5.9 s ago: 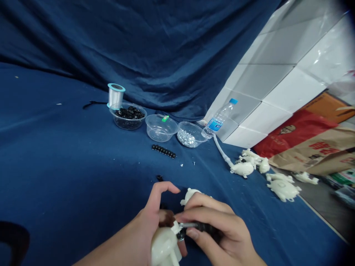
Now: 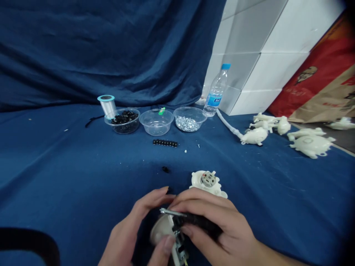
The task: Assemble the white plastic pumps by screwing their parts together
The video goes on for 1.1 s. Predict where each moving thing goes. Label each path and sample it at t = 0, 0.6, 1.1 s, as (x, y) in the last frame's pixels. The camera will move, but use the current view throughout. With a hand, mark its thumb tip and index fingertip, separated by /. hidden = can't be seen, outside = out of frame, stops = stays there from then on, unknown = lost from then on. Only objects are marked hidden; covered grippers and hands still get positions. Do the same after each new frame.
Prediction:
black-handled screwdriver: (194, 221) (199, 207) (194, 219)
right hand: (183, 220)/(171, 212) (198, 208)/(180, 200) (195, 216)/(175, 212)

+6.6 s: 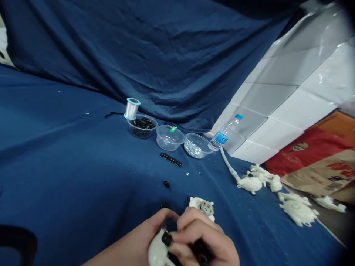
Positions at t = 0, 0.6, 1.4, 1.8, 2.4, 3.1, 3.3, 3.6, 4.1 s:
black-handled screwdriver: (201, 252) (203, 261) (242, 183) (245, 192) (242, 211) (243, 213) (233, 207) (222, 191) (216, 193)
white plastic pump with motor: (160, 250) (163, 247) (163, 202) (166, 185) stops
small black rubber mount with screw: (167, 239) (172, 236) (215, 167) (221, 179) (198, 191) (211, 215) (206, 202) (189, 178) (189, 180)
left hand: outside/(183, 229) outside/(183, 229) (170, 193)/(170, 183) (181, 173)/(185, 168) (195, 194)/(202, 192) (213, 211)/(220, 214) (207, 206)/(212, 202) (190, 181)/(192, 172) (189, 183)/(193, 177)
right hand: (173, 240)/(174, 246) (179, 237)/(172, 233) (219, 168)/(213, 168) (224, 179)/(216, 184) (213, 198)/(211, 184) (207, 207)/(214, 204) (213, 200)/(216, 181) (214, 190)/(212, 175) (216, 195)/(214, 189)

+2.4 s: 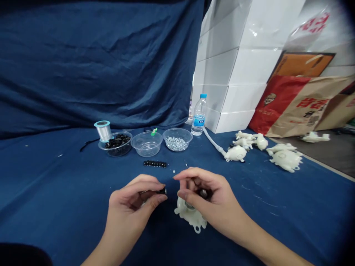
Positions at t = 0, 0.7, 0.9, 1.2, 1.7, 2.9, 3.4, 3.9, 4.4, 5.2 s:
black-handled screwdriver: (204, 193) (200, 196) (195, 193) (189, 179) (180, 185) (184, 186) (184, 191) (188, 195) (187, 197) (191, 200)
small black rubber mount with screw: (163, 191) (172, 212) (168, 200) (150, 183) (150, 184) (153, 187) (150, 184) (155, 190) stops
left hand: (163, 194)/(164, 191) (176, 206)/(176, 209) (172, 203)/(169, 199) (154, 185)/(149, 176) (153, 187)/(150, 181) (154, 189)/(155, 184) (152, 187)/(154, 184) (156, 191)/(159, 187) (158, 191)/(160, 190) (160, 194)/(159, 189)
right hand: (176, 192)/(173, 179) (171, 203)/(173, 200) (179, 193)/(175, 174) (184, 180)/(175, 168) (183, 186)/(175, 183) (189, 186)/(175, 183) (182, 195)/(171, 186) (179, 194)/(177, 205) (184, 191)/(183, 211) (182, 198)/(176, 190)

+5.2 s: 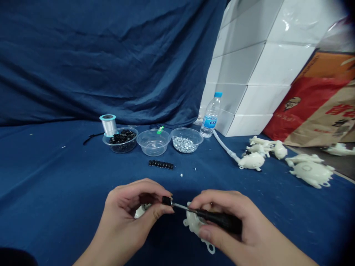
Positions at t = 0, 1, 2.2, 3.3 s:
black-handled screwdriver: (211, 216) (191, 208) (195, 216) (216, 225)
right hand: (199, 213)/(191, 202) (204, 217)/(194, 210) (209, 223)/(196, 223) (203, 222)/(196, 218)

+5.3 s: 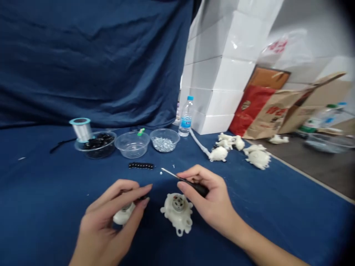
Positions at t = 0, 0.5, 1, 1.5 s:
black-handled screwdriver: (190, 185) (187, 184) (187, 185) (187, 193)
small black rubber mount with screw: hidden (142, 197) (139, 203) (137, 215)

